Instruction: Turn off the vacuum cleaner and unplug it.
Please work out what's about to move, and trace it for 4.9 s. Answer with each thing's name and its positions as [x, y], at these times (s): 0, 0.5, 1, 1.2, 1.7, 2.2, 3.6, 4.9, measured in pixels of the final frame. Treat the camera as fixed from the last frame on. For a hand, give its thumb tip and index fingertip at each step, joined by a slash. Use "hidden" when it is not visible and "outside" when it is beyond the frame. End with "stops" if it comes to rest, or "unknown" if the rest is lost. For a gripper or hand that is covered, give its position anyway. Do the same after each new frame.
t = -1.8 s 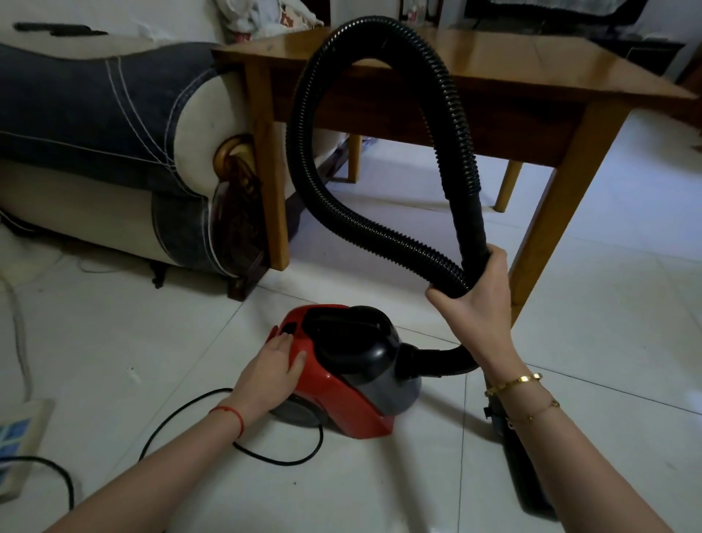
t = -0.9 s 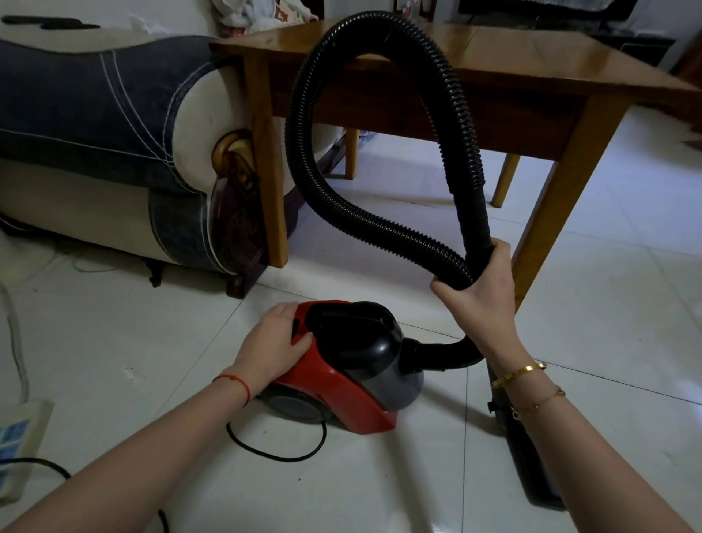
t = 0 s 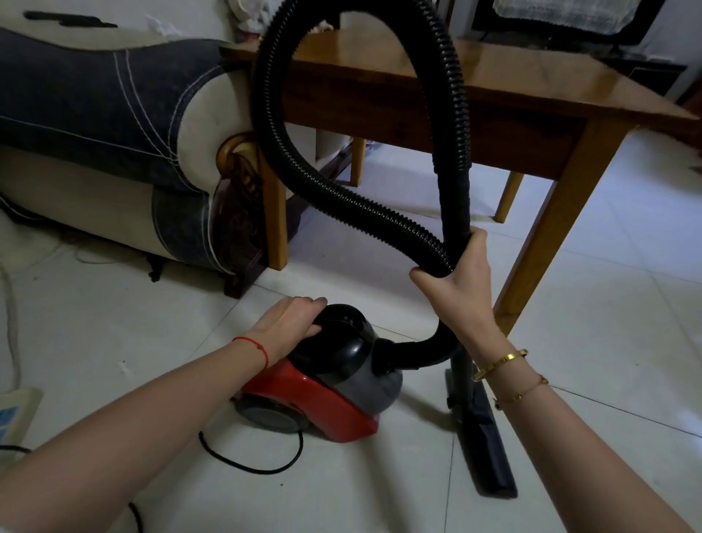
red and black vacuum cleaner: [321, 371] [204, 356] [160, 320] [177, 318] [189, 316] [192, 314] stops
black vacuum hose with wand and nozzle: [455, 220] [311, 162] [221, 123] [221, 133] [238, 147] [236, 154] [245, 184] [245, 184]
black power cord with plug: [132, 509] [132, 509] [132, 509] [132, 509] [132, 509] [132, 509] [132, 509] [35, 523]
left hand: [318, 321]/[317, 309] [192, 296]/[196, 276] [138, 263]/[137, 252] [152, 266]/[151, 257] [169, 262]/[169, 256] [182, 258]/[176, 246] outside outside
right hand: [411, 270]/[447, 238] [284, 220]/[309, 185] [207, 178]/[233, 145] [208, 183]/[230, 150] [220, 191]/[247, 161] [212, 197]/[255, 158] [36, 341]/[32, 323] outside

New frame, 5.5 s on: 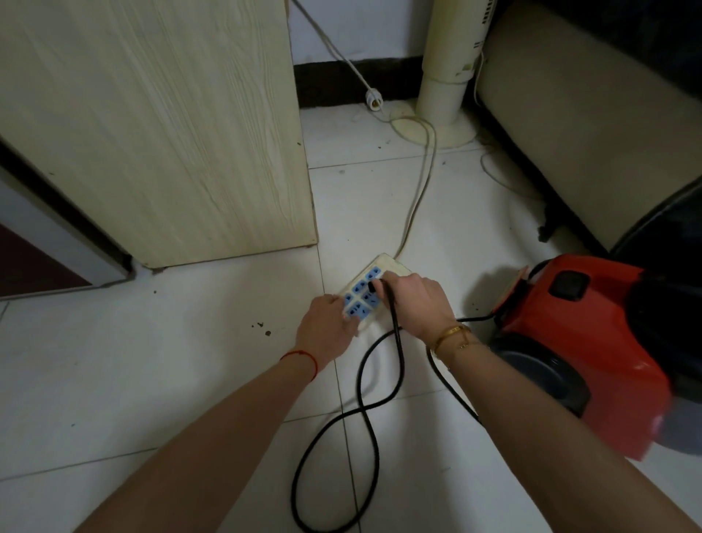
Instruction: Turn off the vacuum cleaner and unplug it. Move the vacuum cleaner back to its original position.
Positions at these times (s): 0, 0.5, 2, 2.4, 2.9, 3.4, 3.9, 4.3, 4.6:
red and black vacuum cleaner: [614, 346] [614, 346] [614, 346] [623, 362] [620, 363] [591, 363] outside hidden hidden
black power cord with plug: [363, 409] [357, 387] [423, 386] [424, 391] [445, 412] [407, 420] [346, 498] hidden hidden
left hand: [354, 310]/[343, 300] [442, 334]/[435, 358] outside outside outside outside unknown
right hand: [374, 278]/[386, 283] [450, 284]/[456, 277] outside outside outside outside unknown

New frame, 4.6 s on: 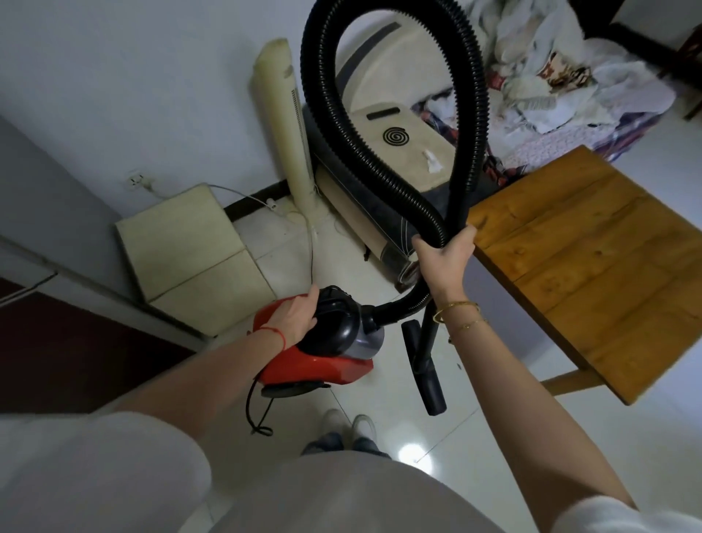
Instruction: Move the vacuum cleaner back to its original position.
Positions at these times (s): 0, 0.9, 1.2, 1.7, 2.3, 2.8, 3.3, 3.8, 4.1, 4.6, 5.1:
red and black vacuum cleaner: [316, 342] [198, 447] outside outside outside outside hidden hidden hidden hidden hidden
black vacuum hose with wand and nozzle: [457, 207] [209, 251] outside outside hidden hidden hidden hidden hidden hidden hidden
black power cord with plug: [258, 425] outside outside outside outside hidden hidden hidden hidden hidden hidden
left hand: [312, 316]/[313, 299] [167, 440]/[142, 405] outside outside outside unknown
right hand: [412, 238]/[448, 225] [202, 301]/[229, 272] outside/[14, 383] outside unknown

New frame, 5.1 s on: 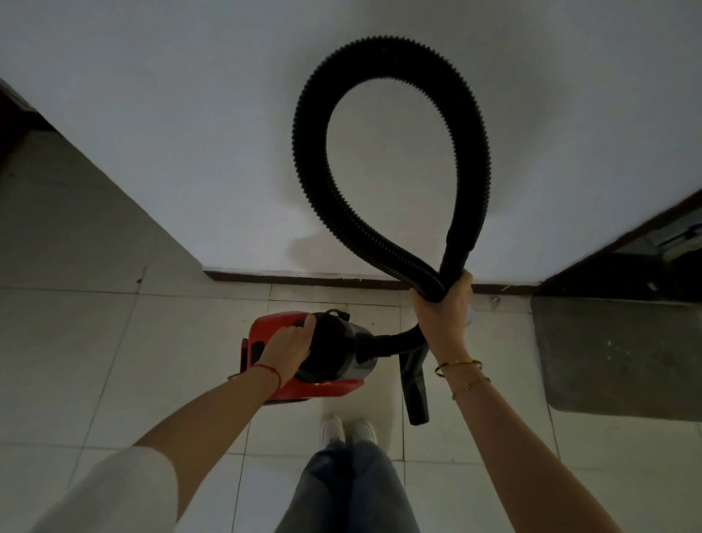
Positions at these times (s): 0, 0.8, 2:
red and black vacuum cleaner: [310, 354] [330, 318] [336, 313]
black vacuum hose with wand and nozzle: [456, 255] [406, 264] [402, 269]
black power cord with plug: [234, 377] [328, 349] [325, 349]
left hand: [307, 340]/[311, 313] [330, 313]/[331, 297] [337, 318]/[332, 302]
right hand: [416, 292]/[445, 274] [384, 285]/[400, 273] [371, 298]/[407, 273]

